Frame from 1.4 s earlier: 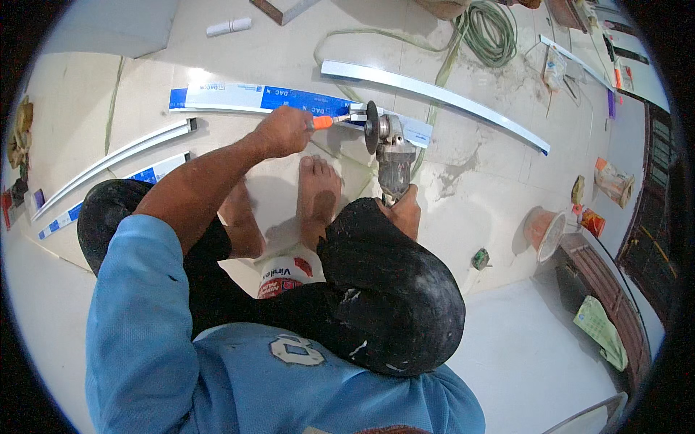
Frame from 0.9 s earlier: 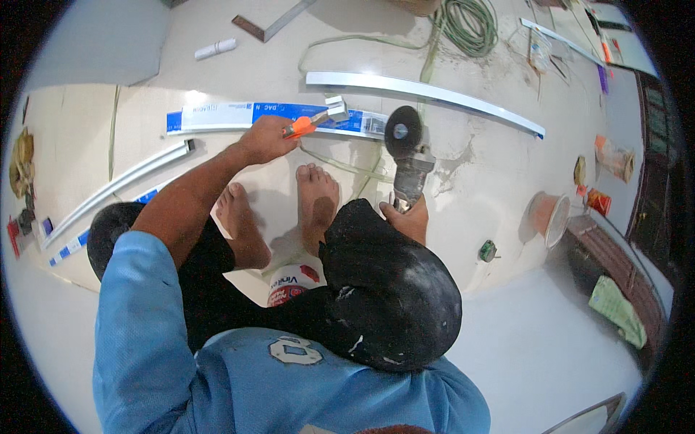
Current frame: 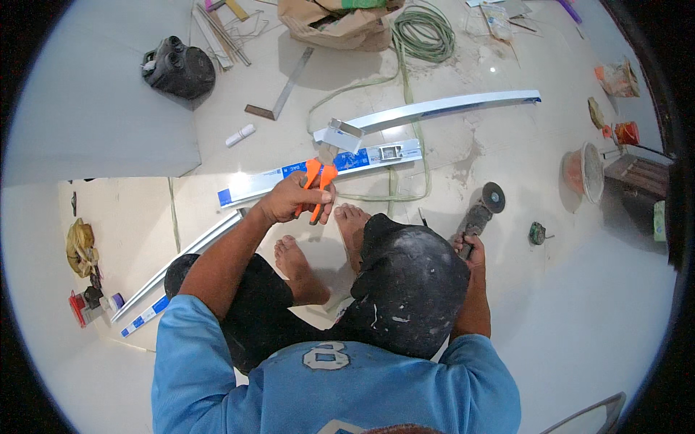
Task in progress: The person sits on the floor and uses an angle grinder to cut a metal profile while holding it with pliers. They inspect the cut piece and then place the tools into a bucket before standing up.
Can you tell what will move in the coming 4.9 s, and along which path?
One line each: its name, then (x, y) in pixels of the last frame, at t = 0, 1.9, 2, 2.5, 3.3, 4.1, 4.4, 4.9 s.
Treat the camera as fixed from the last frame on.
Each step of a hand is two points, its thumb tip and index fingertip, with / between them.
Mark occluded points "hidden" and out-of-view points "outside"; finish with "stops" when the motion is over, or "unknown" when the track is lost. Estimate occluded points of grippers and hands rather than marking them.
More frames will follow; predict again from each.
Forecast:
orange-handled pliers: (320, 174) (257, 182) (263, 172) (259, 180) (266, 204) (258, 187) (260, 177) (248, 196)
cordless angle grinder: (476, 220) (479, 221) (489, 206) stops
small cut aluminium profile piece: (343, 136) (301, 141) (307, 130) (304, 133) (316, 171) (276, 71) (284, 68) (241, 107)
left hand: (329, 196)/(328, 198) (270, 213)/(273, 199) (273, 200)/(277, 188) (273, 216)/(274, 201) (272, 241)/(291, 225) (241, 216)/(307, 192) (232, 185)/(295, 166) (260, 217)/(285, 204)
right hand: (467, 236)/(463, 235) (473, 241)/(472, 246) (487, 210)/(494, 206) (283, 206)/(271, 97) (326, 155)/(302, 150) (300, 100)/(300, 55) (310, 89)/(308, 55) (334, 80)/(343, 55)

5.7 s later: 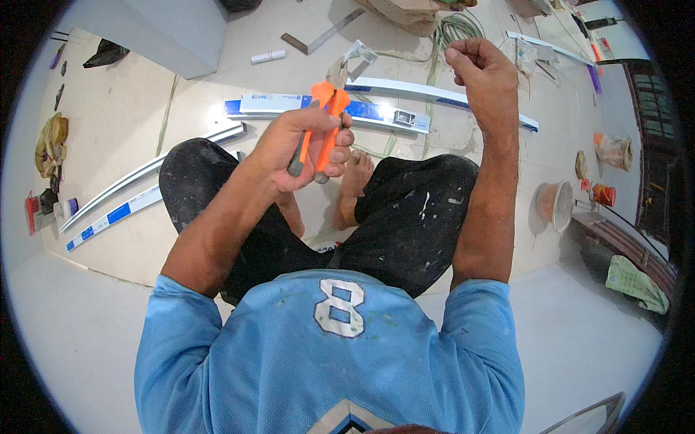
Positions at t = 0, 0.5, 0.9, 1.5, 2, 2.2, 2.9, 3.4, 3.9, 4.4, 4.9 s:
orange-handled pliers: (328, 105) (334, 101) (339, 104) (337, 103) (336, 111) (339, 116) (343, 117) (328, 93) (322, 103) (325, 138) (322, 139)
cordless angle grinder: (474, 193) (474, 193) (474, 193) (474, 193) (474, 193) (474, 193) (459, 204) (488, 195) (500, 188) (439, 188) (436, 181)
small cut aluminium profile piece: (361, 59) (375, 51) (384, 47) (381, 45) (372, 64) (370, 73) (384, 88) (354, 30) (344, 43) (339, 74) (334, 73)
left hand: (333, 115)/(349, 120) (330, 122)/(350, 124) (329, 127)/(354, 129) (328, 131)/(354, 131) (342, 135)/(350, 134) (348, 143)/(349, 140) (344, 124)/(346, 105) (345, 126)/(343, 118) (342, 144)/(338, 137) (339, 173)/(327, 162) (330, 175)/(327, 163)
right hand: (451, 53)/(452, 49) (450, 52)/(451, 52) (448, 53)/(450, 51) (444, 53)/(445, 52) (500, 126)/(497, 138) (453, 213)/(456, 218) (445, 213)/(443, 218) (465, 200)/(465, 201) (458, 213)/(488, 190) (419, 212)/(450, 187) (417, 206)/(445, 173)

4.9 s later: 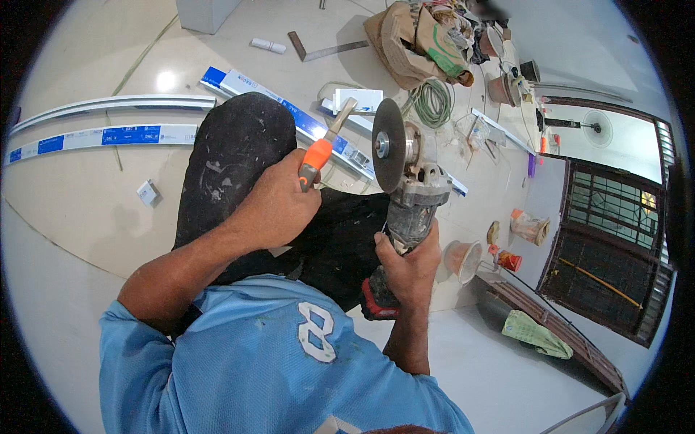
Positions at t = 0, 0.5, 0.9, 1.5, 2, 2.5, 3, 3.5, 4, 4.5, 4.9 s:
orange-handled pliers: (319, 152) (317, 150) (317, 149) (318, 151) (318, 152) (322, 153) (323, 157) (325, 159) (326, 164) (328, 167) (321, 168)
small cut aluminium profile piece: (358, 101) (356, 99) (355, 99) (356, 100) (356, 101) (358, 101) (360, 103) (362, 104) (365, 108) stops

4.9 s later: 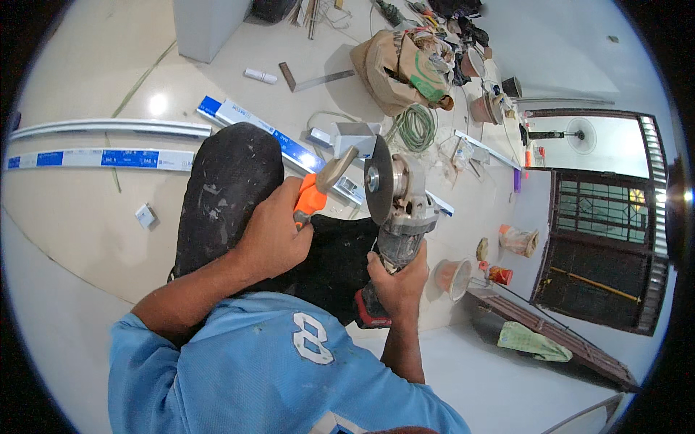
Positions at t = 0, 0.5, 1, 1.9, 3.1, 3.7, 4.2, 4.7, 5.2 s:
orange-handled pliers: (313, 194) (309, 195) (301, 186) (329, 192) (333, 224) (335, 229) (333, 245) (321, 248) (315, 212)
cordless angle grinder: (400, 245) (395, 258) (420, 256) (422, 274) (361, 276) (392, 281) stops
small cut aluminium profile piece: (356, 140) (354, 148) (345, 130) (382, 154) (378, 186) (387, 201) (400, 233) (395, 225) (382, 181)
left hand: (307, 220)/(304, 196) (322, 217)/(302, 187) (305, 219)/(306, 200) (310, 210)/(327, 215) (313, 249)/(329, 251) (313, 257)/(327, 260) (312, 284)/(346, 267) (280, 286)/(319, 277) (305, 241)/(308, 196)
right hand: (372, 253)/(400, 240) (368, 265)/(396, 252) (380, 271)/(399, 257) (404, 278)/(402, 278) (352, 273)/(345, 274) (421, 249)/(422, 238) (416, 238)/(417, 227) (415, 232)/(414, 218) (398, 196)/(393, 189)

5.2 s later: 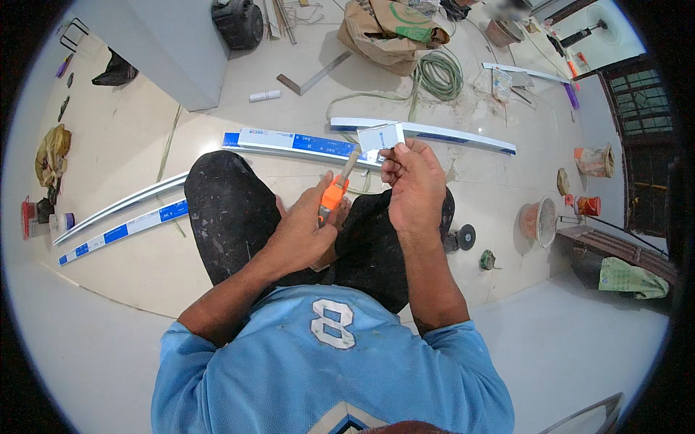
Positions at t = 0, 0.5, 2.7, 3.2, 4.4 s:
orange-handled pliers: (333, 194) (328, 199) (275, 163) (269, 177) (276, 180)
cordless angle grinder: (452, 241) (452, 241) (514, 198) (390, 185) (388, 173)
small cut aluminium profile piece: (380, 139) (378, 138) (271, 101) (256, 120) (258, 125)
left hand: (330, 225)/(325, 182) (318, 231)/(316, 221) (246, 155)/(301, 175) (242, 175)/(292, 187) (248, 180)/(300, 190)
right hand: (403, 147)/(397, 142) (403, 145)/(394, 144) (474, 230)/(484, 218) (351, 218)/(382, 183) (347, 206)/(378, 176)

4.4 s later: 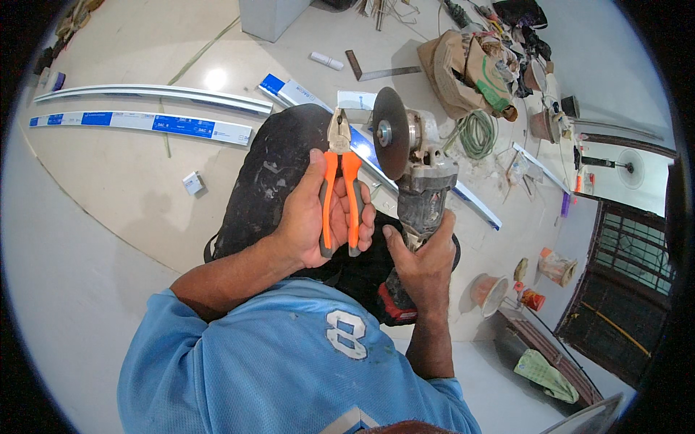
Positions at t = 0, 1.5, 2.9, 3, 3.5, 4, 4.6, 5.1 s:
orange-handled pliers: (342, 169) (345, 175) (347, 176) (344, 176) (316, 173) (322, 177) (353, 170) (352, 179)
cordless angle grinder: (421, 208) (418, 206) (418, 201) (420, 205) (462, 197) (454, 193) (496, 263) (429, 277)
small cut aluminium profile piece: (356, 105) (354, 108) (358, 110) (357, 106) (338, 94) (340, 96) (385, 113) (394, 139)
left hand: (307, 150)/(364, 195) (310, 159)/(367, 199) (314, 163)/(371, 202) (312, 161)/(369, 203) (289, 151)/(320, 212) (292, 153)/(332, 218) (361, 183)/(368, 198) (362, 195)/(354, 203)
right hand: (391, 228)/(428, 214) (386, 225)/(426, 209) (389, 221)/(427, 206) (391, 225)/(429, 210) (443, 215)/(483, 191) (446, 215)/(481, 189) (467, 282)/(469, 266) (411, 282)/(410, 281)

